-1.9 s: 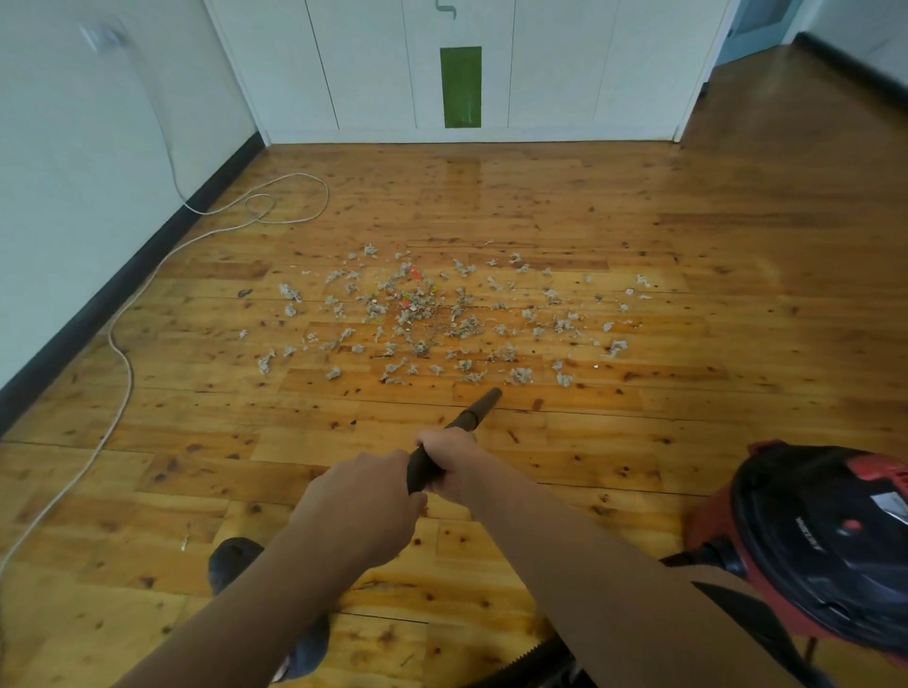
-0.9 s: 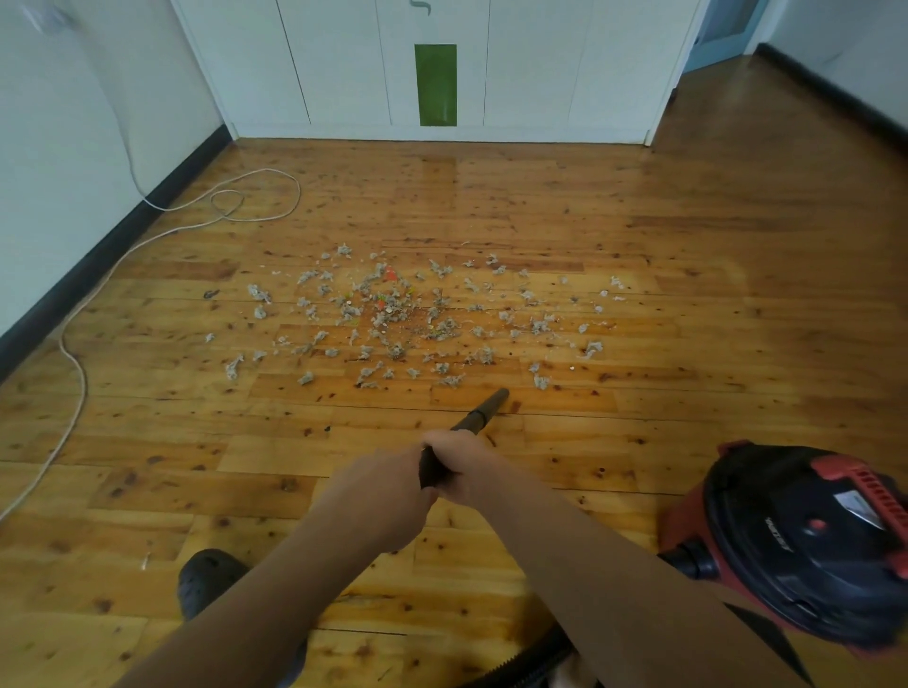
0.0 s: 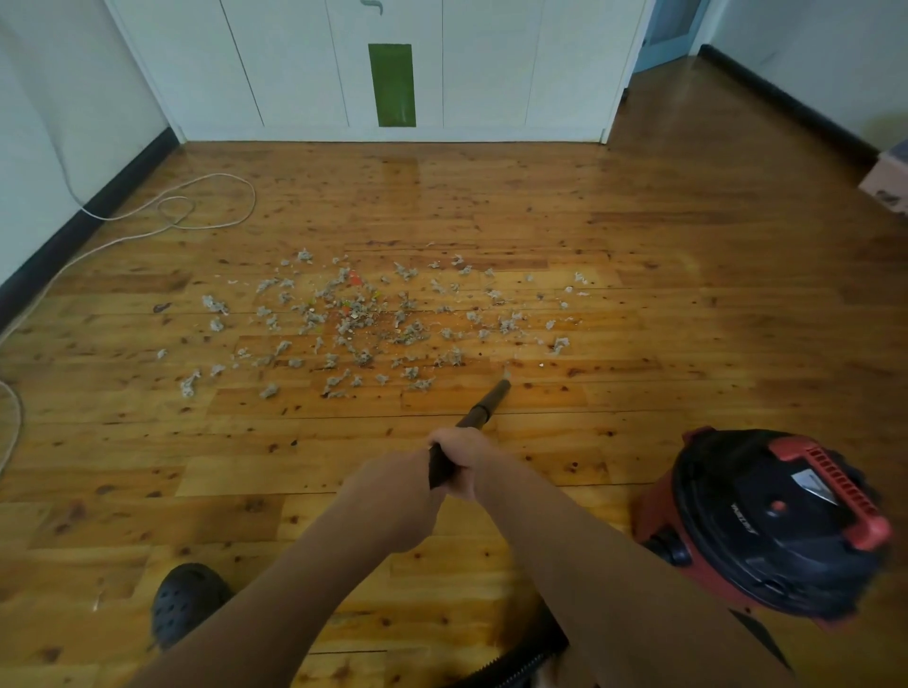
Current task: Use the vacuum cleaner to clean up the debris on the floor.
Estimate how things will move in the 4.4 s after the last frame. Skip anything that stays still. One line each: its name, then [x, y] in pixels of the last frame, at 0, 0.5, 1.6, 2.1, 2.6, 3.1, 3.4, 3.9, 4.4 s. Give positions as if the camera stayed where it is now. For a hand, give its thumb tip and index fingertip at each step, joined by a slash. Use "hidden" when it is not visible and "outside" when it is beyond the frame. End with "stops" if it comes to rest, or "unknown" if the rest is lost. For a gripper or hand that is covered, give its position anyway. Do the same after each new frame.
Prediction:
black vacuum hose with nozzle: [444, 457] [467, 443] [508, 411] [520, 400] [516, 393] [543, 380] [552, 384] [559, 386] [557, 378]
left hand: [442, 476]/[432, 481] [460, 483]/[469, 455] [504, 434]/[500, 432] [512, 435]/[483, 419] [525, 413]/[500, 403] [531, 408]/[494, 403] [550, 404]/[514, 403] [563, 406]/[522, 408] [563, 398]/[527, 399]
right hand: [427, 448]/[429, 449] [458, 425]/[461, 429] [488, 404]/[486, 408] [515, 378]/[523, 385] [504, 377]/[507, 387] [542, 361]/[552, 368] [558, 353]/[563, 363] [562, 363]/[562, 371] [556, 352]/[557, 359]

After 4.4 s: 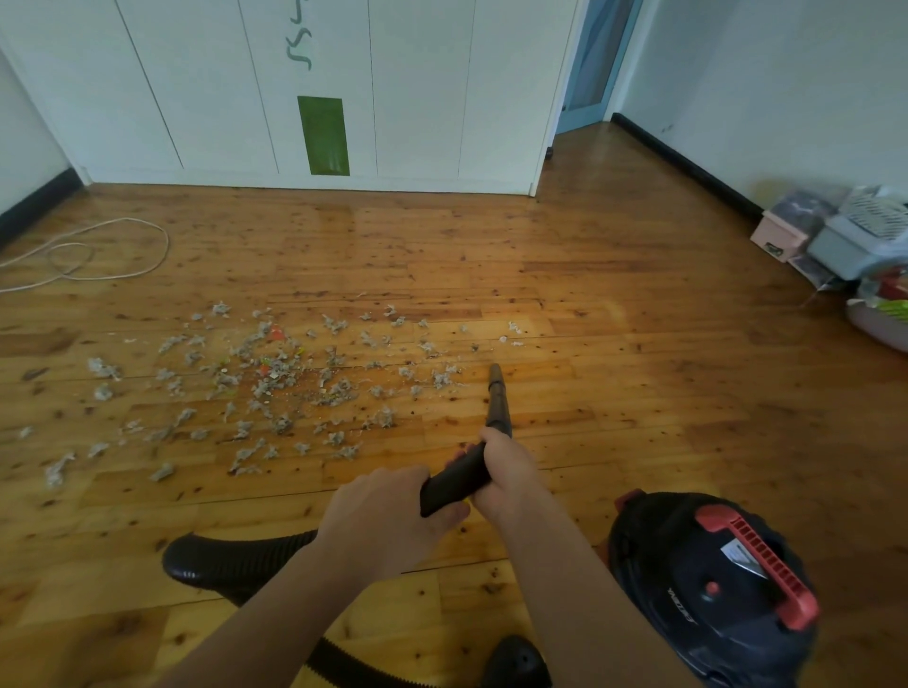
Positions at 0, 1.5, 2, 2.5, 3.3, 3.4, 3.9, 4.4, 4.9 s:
black vacuum hose with nozzle: [468, 471] [491, 428] [490, 420] [461, 449] [436, 486] [432, 490] [417, 517] [383, 553] [316, 581]
left hand: [472, 501]/[432, 504] [484, 444]/[453, 434] [485, 436]/[453, 429] [439, 481]/[426, 464] [414, 531]/[398, 512] [417, 535]/[398, 510] [408, 568]/[389, 555] [369, 607]/[341, 602] [282, 641]/[266, 619]
right hand: [470, 436]/[471, 445] [496, 403]/[503, 407] [494, 399]/[501, 401] [471, 417]/[481, 420] [442, 449]/[452, 451] [437, 454]/[447, 455] [420, 482]/[430, 479] [388, 513]/[395, 514] [315, 546]/[325, 553]

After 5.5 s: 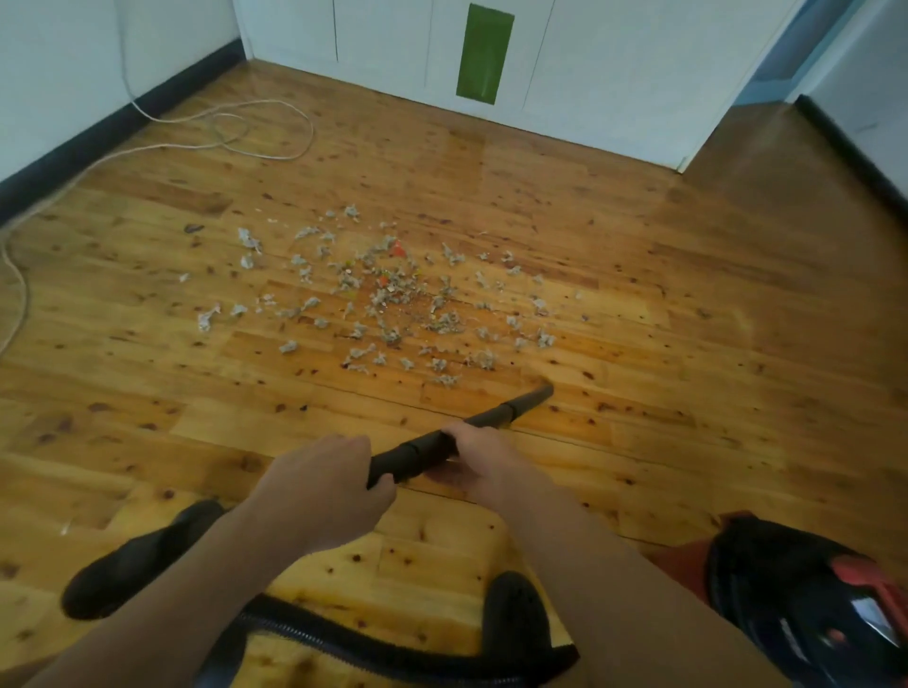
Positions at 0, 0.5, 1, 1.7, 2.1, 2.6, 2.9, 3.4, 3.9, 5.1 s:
black vacuum hose with nozzle: [426, 450] [401, 428] [361, 409] [320, 403] [306, 421] [357, 445] [326, 475] [292, 489] [272, 476] [208, 470]
left hand: [400, 468]/[370, 476] [394, 434]/[362, 433] [355, 413]/[340, 395] [306, 402]/[281, 393] [278, 447]/[237, 438] [356, 486]/[328, 469] [328, 522]/[296, 520] [296, 535]/[261, 524] [277, 520]/[237, 520] [204, 509]/[160, 516]
right hand: [435, 428]/[444, 436] [410, 411]/[416, 419] [363, 394]/[371, 403] [320, 390]/[342, 393] [323, 398]/[346, 402] [366, 414]/[368, 413] [343, 433]/[343, 437] [293, 457]/[299, 447] [273, 440]/[282, 431] [196, 449]/[206, 439]

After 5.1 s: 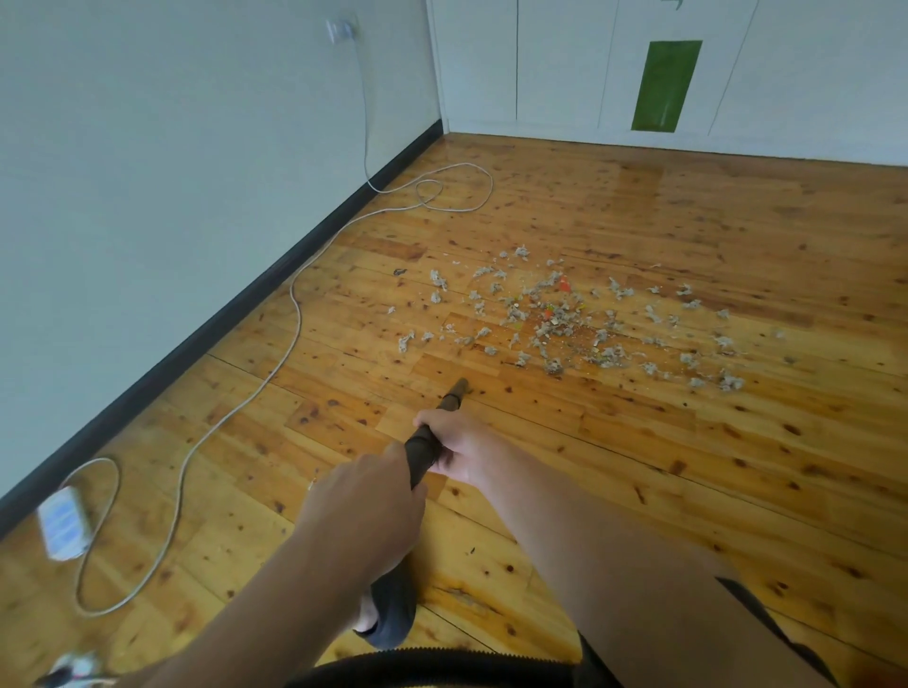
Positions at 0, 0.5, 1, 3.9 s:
black vacuum hose with nozzle: [423, 448] [375, 418] [366, 407] [318, 483]
left hand: [424, 471]/[401, 469] [377, 433]/[361, 436] [371, 414]/[357, 419] [292, 476]/[282, 512]
right hand: [412, 434]/[418, 428] [360, 401]/[368, 413] [345, 398]/[351, 411] [307, 507]/[332, 512]

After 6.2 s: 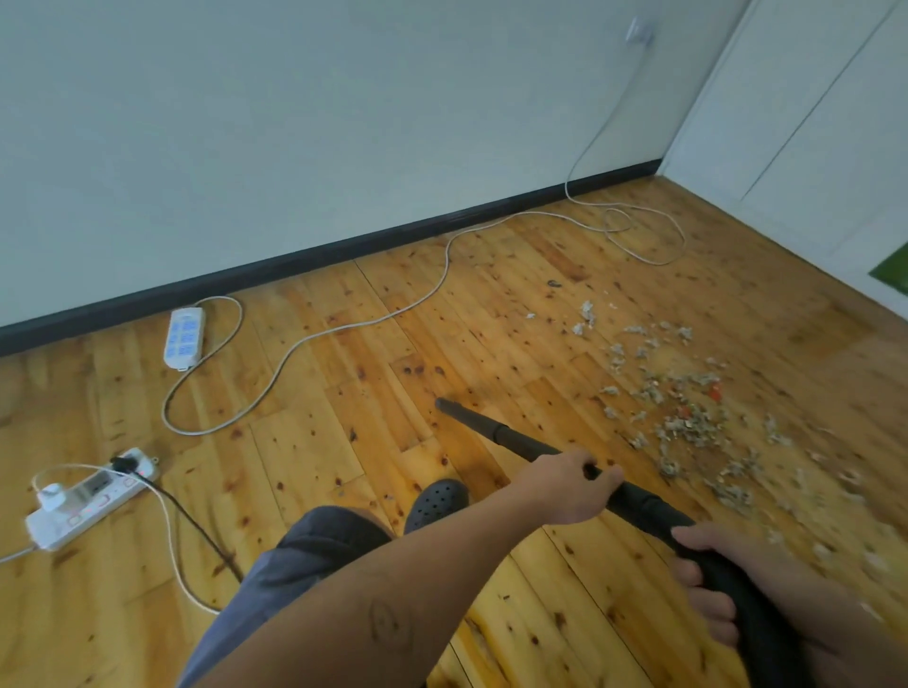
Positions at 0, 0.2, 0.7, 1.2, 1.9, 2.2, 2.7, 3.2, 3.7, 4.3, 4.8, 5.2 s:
black vacuum hose with nozzle: [638, 506] [676, 546] [714, 536] [703, 449] [603, 386] [587, 364] [553, 350] [554, 341] [575, 344] [599, 354] [610, 363] [613, 371]
left hand: [625, 468]/[593, 471] [646, 495]/[614, 500] [696, 487]/[673, 484] [681, 416]/[684, 411] [597, 400]/[583, 390] [594, 425]/[572, 417] [552, 383]/[538, 383] [551, 370]/[544, 371] [565, 370]/[562, 364] [595, 377]/[582, 379] [620, 371]/[601, 390] [623, 381]/[606, 400]

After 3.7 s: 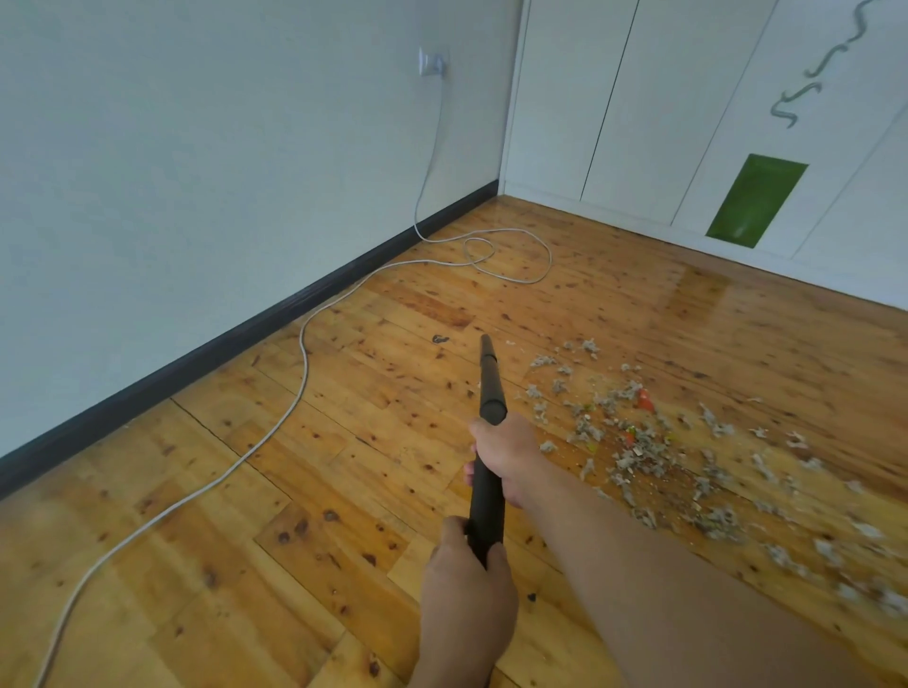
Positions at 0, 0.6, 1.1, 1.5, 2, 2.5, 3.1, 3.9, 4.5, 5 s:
black vacuum hose with nozzle: [488, 465] [528, 477] [552, 501] [565, 530] [568, 559] [563, 684] outside outside outside outside
left hand: [490, 531]/[481, 523] [538, 530]/[521, 543] [577, 532]/[560, 568] [597, 573]/[582, 613] [602, 621]/[593, 680] outside outside unknown
right hand: [473, 426]/[480, 427] [516, 436]/[515, 445] [529, 457]/[533, 469] [534, 479]/[536, 487] [537, 515]/[541, 513] [533, 608]/[537, 602] outside outside outside outside

